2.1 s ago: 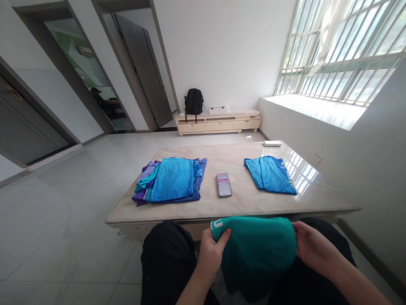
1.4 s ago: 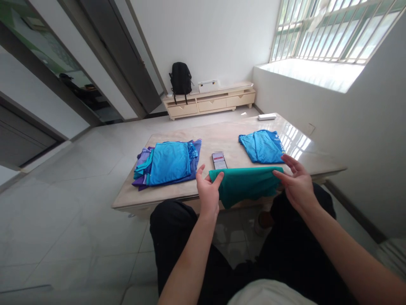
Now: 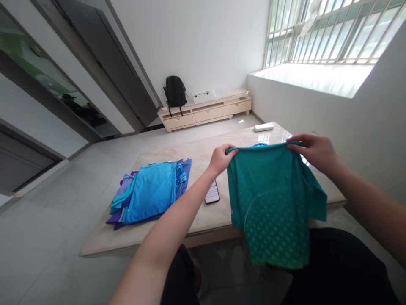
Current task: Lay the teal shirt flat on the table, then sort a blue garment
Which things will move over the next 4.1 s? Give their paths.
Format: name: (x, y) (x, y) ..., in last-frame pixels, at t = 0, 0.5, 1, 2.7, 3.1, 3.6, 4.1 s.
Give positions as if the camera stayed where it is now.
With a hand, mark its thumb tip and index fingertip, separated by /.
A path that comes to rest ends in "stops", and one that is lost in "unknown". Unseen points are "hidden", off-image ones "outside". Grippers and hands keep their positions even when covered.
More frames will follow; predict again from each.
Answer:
teal patterned shirt: (273, 203) (262, 164) (262, 169) stops
bright blue shirt with white print: (152, 191) (152, 191) (152, 191) (215, 274) (234, 261) (237, 256) (229, 253)
left hand: (237, 150)/(237, 148) (255, 199)/(249, 183) (175, 204)/(172, 195) (216, 250)/(231, 239) (215, 234)/(219, 230) (215, 227)/(215, 228) (192, 216)/(193, 219)
right hand: (288, 143)/(288, 139) (261, 165)/(261, 159) (243, 190)/(242, 181) unknown

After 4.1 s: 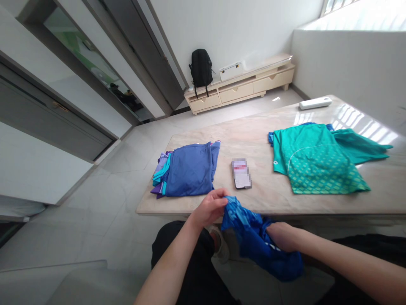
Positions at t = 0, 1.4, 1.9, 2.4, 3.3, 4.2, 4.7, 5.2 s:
bright blue shirt with white print: (260, 241) (250, 259) (261, 271) (261, 266) (273, 231) (271, 224) (274, 210) (275, 219)
left hand: (228, 201)/(227, 203) (236, 247)/(238, 241) (246, 276)/(252, 265) (254, 261)/(256, 253) (277, 226)/(273, 229) (236, 215)/(239, 215) (224, 195)/(228, 194) (234, 222)/(237, 220)

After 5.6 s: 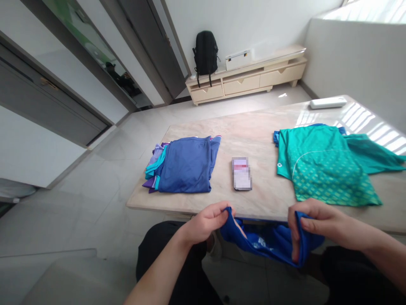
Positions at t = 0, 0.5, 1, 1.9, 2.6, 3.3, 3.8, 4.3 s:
bright blue shirt with white print: (269, 240) (265, 244) (266, 246) (265, 251) (273, 236) (275, 230) stops
left hand: (232, 214)/(234, 223) (259, 212)/(259, 213) (271, 226)/(261, 219) (278, 235)/(274, 217) (273, 227)/(272, 206) (275, 233)/(273, 211) (272, 231)/(267, 224) (270, 231)/(267, 226)
right hand: (297, 224)/(296, 241) (276, 225)/(269, 224) (273, 235)/(274, 225) (270, 240)/(261, 225) (275, 203)/(276, 203) (278, 198)/(278, 199) (278, 197)/(279, 198) (279, 193)/(279, 195)

